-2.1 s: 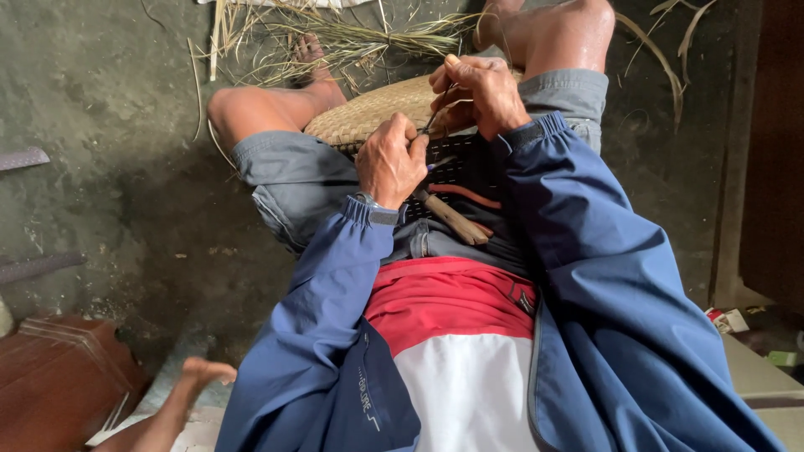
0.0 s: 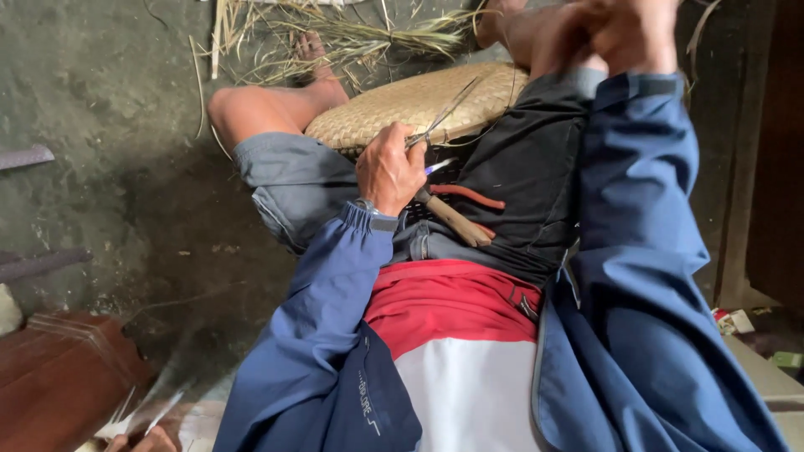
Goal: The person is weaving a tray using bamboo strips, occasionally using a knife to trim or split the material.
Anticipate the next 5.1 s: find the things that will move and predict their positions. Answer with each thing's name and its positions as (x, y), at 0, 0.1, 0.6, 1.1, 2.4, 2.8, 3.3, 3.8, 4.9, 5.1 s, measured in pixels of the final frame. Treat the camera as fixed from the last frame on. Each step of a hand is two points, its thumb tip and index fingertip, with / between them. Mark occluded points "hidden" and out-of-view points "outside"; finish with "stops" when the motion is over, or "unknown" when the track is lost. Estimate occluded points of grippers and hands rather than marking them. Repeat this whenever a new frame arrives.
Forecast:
left hand: (420, 145)/(411, 133) (417, 146)/(410, 137) (419, 141)/(409, 136) (415, 154)/(405, 141) (424, 142)/(419, 160) (424, 146)/(422, 158) (420, 149)/(420, 161) (422, 148)/(422, 158) (420, 177)/(419, 175) (415, 167)/(418, 166)
right hand: outside (560, 35)/(515, 42) (470, 52)/(476, 70) (469, 24)/(468, 52) (470, 51)/(480, 68) (448, 99)/(452, 103) (459, 57)/(459, 66) (487, 62)/(485, 61) (503, 43)/(498, 52) (464, 57)/(471, 76)

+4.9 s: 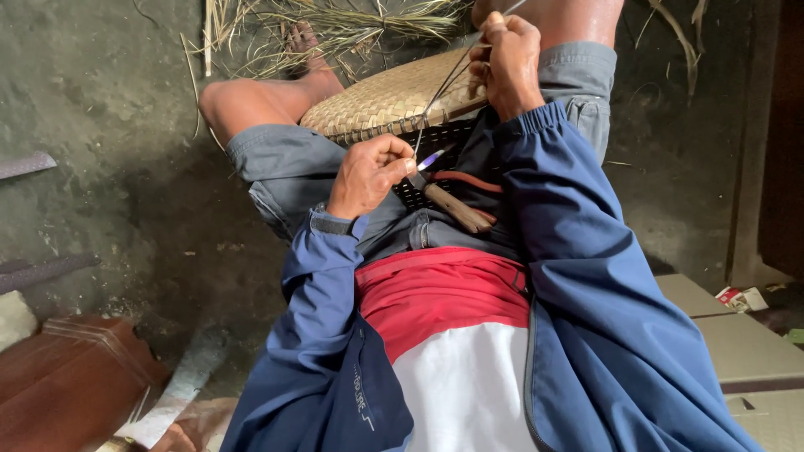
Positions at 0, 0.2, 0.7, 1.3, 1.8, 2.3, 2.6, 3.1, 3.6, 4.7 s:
thin dark binding strip: (445, 85) (443, 88) (447, 82) (442, 72) (441, 67) (443, 55) (441, 56) (432, 60) (435, 68) (437, 74)
purple and white handled awl: (430, 161) (430, 161) (430, 161) (430, 161) (430, 161) (430, 161) (424, 166) (465, 127) (454, 68) (445, 79)
left hand: (414, 163)/(413, 162) (408, 153)/(411, 152) (413, 134)/(413, 130) (405, 110)/(407, 108) (408, 103)/(411, 101) (409, 104)/(411, 102) (413, 115)/(410, 111) (406, 114)/(407, 109) (406, 117)/(408, 116) (410, 119)/(410, 115)
right hand: (494, 19)/(490, 29) (454, 36)/(462, 56) (463, 46)/(465, 55) (464, 52)/(462, 47) (461, 50)/(459, 44) (458, 103)/(446, 101) (425, 145)/(427, 139) (454, 110)/(454, 117) (450, 18)/(449, 38) (440, 37)/(445, 30)

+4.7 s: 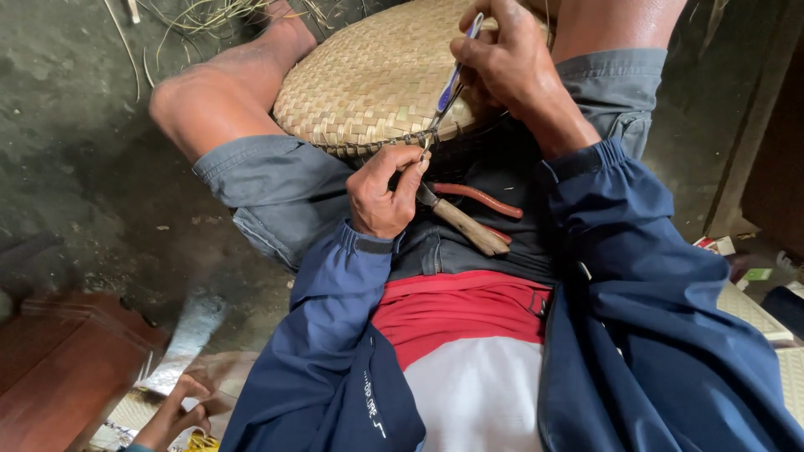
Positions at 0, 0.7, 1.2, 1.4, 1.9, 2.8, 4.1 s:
thin dark binding strip: (455, 98) (454, 96) (456, 97) (457, 94) (465, 87) stops
left hand: (423, 161)/(423, 156) (423, 157)/(420, 151) (421, 153)/(418, 149) (414, 147)/(417, 146) (422, 143)/(425, 139) (420, 140)/(428, 147) (429, 144)/(430, 126)
right hand: (456, 42)/(463, 32) (459, 45)/(467, 40) (467, 33)/(478, 43) (465, 33)/(475, 42) (477, 35)/(479, 43) (483, 15)/(506, 33) (490, 19)/(504, 19)

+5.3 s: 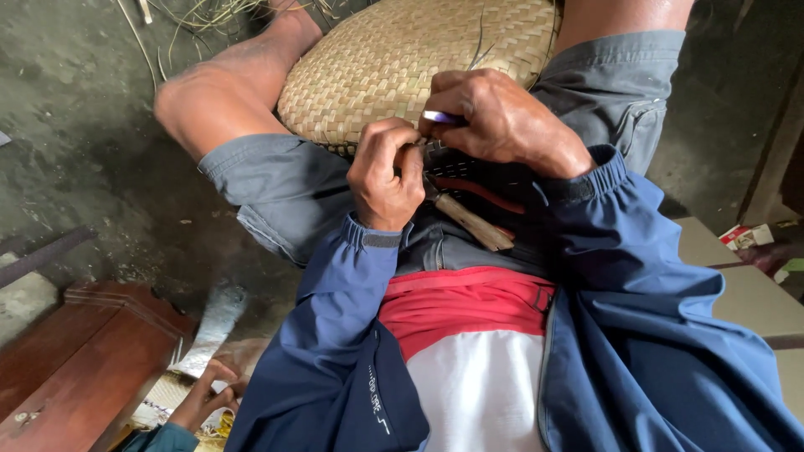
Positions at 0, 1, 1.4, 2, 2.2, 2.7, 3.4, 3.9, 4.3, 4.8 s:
round woven bamboo tray: (415, 68) (421, 66) (420, 65) (425, 64) (424, 66) (426, 66) (430, 64) (430, 65) (432, 63) (437, 62)
thin dark binding strip: (472, 68) (478, 61) (477, 62) (478, 62) (476, 61) (445, 110) (451, 105) (473, 80) (477, 75) (483, 69)
purple and white handled awl: (442, 118) (453, 110) (455, 114) (452, 108) (455, 108) (466, 80) (469, 62) (522, 7) (543, 6) (570, 5)
left hand: (407, 140)/(416, 136) (417, 139)/(420, 126) (418, 127)/(419, 132) (417, 127)/(415, 132) (423, 128)/(418, 132) (426, 132)/(429, 124) (431, 135)/(433, 126) (429, 135)/(435, 124) (436, 133)/(437, 117) (448, 124)/(448, 124)
right hand: (428, 127)/(449, 131) (440, 124)/(433, 125) (433, 121)/(453, 131) (440, 121)/(439, 127) (441, 124)/(442, 131) (454, 111)/(440, 102) (477, 85)/(470, 85) (539, 27)/(533, 38) unknown

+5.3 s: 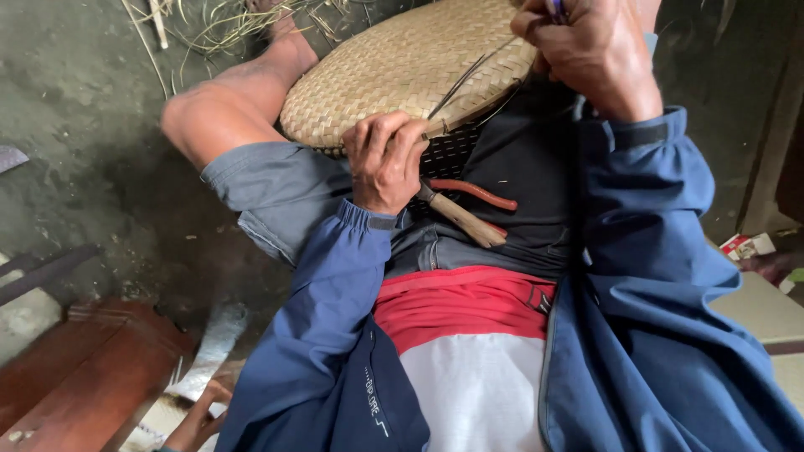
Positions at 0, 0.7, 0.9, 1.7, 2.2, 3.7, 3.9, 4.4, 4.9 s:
round woven bamboo tray: (410, 73) (400, 115) (380, 122) (390, 131) (392, 133) (379, 139) (382, 134) (381, 133) (375, 138)
thin dark binding strip: (465, 78) (435, 114) (431, 112) (427, 107) (427, 107) (408, 126) (408, 124) (404, 127) (404, 130)
purple and white handled awl: (557, 10) (453, 103) (463, 85) (559, 139) (453, 162) hidden hidden hidden (414, 123)
left hand: (428, 132)/(423, 123) (392, 162)/(411, 146) (387, 163)/(405, 149) (393, 171)/(402, 158) (392, 125)/(410, 128) (361, 128)/(406, 146) (364, 126)/(402, 136) (364, 123)/(397, 134) (368, 130)/(397, 138)
right hand: (516, 25)/(535, 44) (454, 118)/(459, 127) (461, 109)/(452, 120) (554, 137)/(540, 115) (471, 175)/(458, 153) (437, 133)/(442, 133) (434, 133)/(439, 133) (431, 130)/(436, 132) (418, 103)/(421, 102)

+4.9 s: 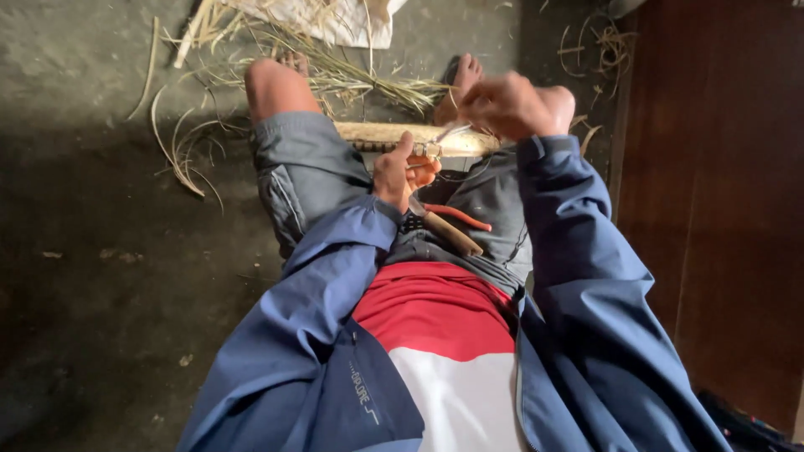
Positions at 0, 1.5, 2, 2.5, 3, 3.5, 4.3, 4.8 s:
thin dark binding strip: (427, 148) (431, 151) (432, 152) (433, 150) (444, 132) stops
purple and white handled awl: (455, 128) (447, 124) (451, 122) (455, 130) (525, 121) (471, 198) (468, 192) (462, 201)
left hand: (408, 133)/(421, 151) (427, 137)/(430, 161) stops
right hand: (464, 114)/(465, 115) (442, 107)/(441, 122) (448, 109)/(444, 115) (450, 116)/(450, 114) (530, 129)/(507, 123) (472, 196)/(471, 191) stops

